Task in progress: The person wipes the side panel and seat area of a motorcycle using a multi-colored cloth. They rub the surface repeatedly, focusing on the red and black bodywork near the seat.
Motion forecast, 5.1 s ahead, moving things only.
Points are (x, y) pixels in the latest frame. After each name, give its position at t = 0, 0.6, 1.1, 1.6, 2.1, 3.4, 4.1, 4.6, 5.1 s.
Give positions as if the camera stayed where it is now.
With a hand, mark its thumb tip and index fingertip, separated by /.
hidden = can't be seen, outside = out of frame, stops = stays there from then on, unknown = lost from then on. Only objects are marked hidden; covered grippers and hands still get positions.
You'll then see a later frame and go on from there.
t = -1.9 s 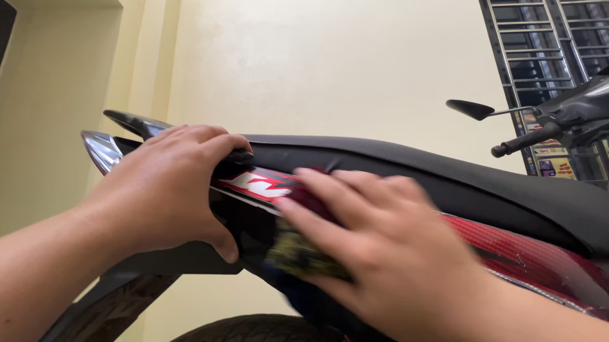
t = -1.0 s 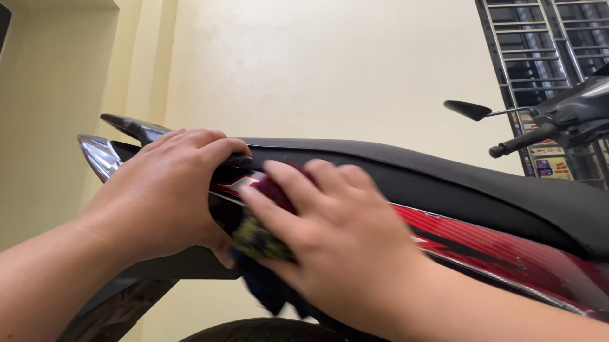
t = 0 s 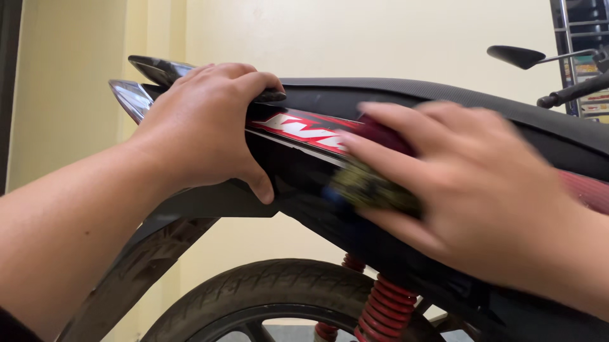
multi-colored knitted cloth: (371, 188) (326, 183) (349, 189) (382, 195) (403, 202) (313, 173) (389, 206) (344, 173) (319, 166)
left hand: (268, 204)/(278, 89) (260, 207)/(271, 88) (262, 204)/(274, 83) (268, 205)/(277, 79) (268, 205)/(279, 80) (272, 209)/(276, 76) (265, 208)/(274, 82) (276, 210)/(285, 81) (275, 212)/(281, 80)
right hand: (363, 219)/(342, 136) (325, 209)/(298, 130) (341, 211)/(326, 140) (377, 223)/(355, 144) (396, 224)/(381, 140) (310, 197)/(297, 117) (387, 229)/(365, 146) (341, 197)/(324, 124) (319, 187)/(315, 143)

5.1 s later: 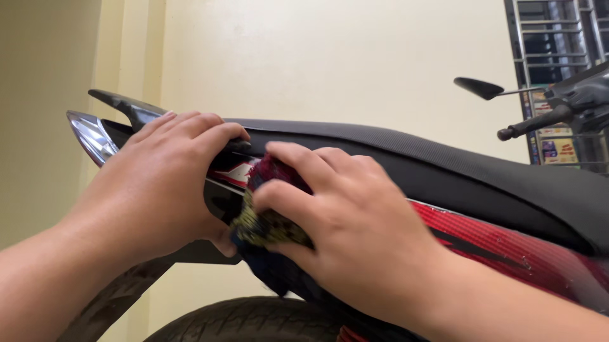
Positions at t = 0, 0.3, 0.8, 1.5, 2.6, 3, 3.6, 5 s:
multi-colored knitted cloth: (268, 226) (368, 249) (388, 275) (299, 234) (274, 224) (384, 256) (291, 270) (396, 262)
right hand: (269, 246)/(263, 206) (372, 302)/(345, 259) (406, 296)/(375, 252) (313, 250)/(289, 196) (288, 240)/(257, 187) (398, 276)/(376, 217) (327, 275)/(282, 237) (417, 289)/(389, 219)

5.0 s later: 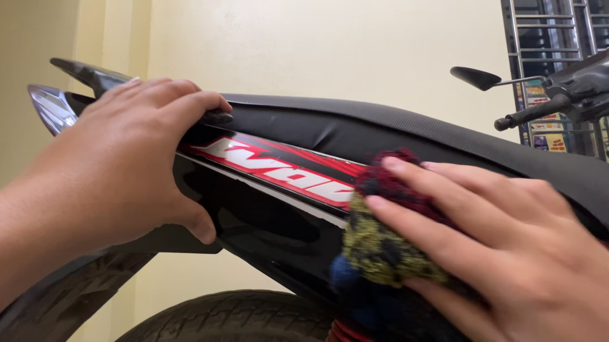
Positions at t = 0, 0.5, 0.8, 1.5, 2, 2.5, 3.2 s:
multi-colored knitted cloth: (385, 247) (361, 244) (246, 191) (305, 226) (301, 216) (346, 218) (377, 241)
right hand: (408, 275)/(378, 200) (384, 270)/(353, 195) (255, 210)/(237, 150) (327, 253)/(294, 181) (317, 239)/(285, 175) (370, 247)/(334, 176) (396, 266)/(362, 196)

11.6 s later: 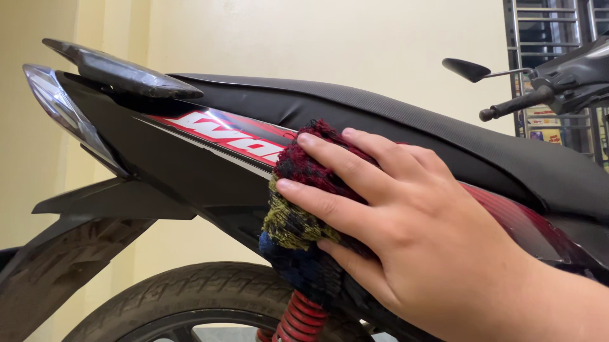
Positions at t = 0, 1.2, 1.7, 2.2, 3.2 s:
multi-colored knitted cloth: (306, 220) (346, 253) (368, 281) (377, 272) (348, 257)
left hand: outside/(181, 283) (211, 252)/(238, 114) (213, 251)/(236, 125) stops
right hand: (317, 240)/(280, 187) (354, 292)/(305, 225) (374, 307)/(327, 246) (386, 298)/(345, 227) (368, 288)/(326, 218)

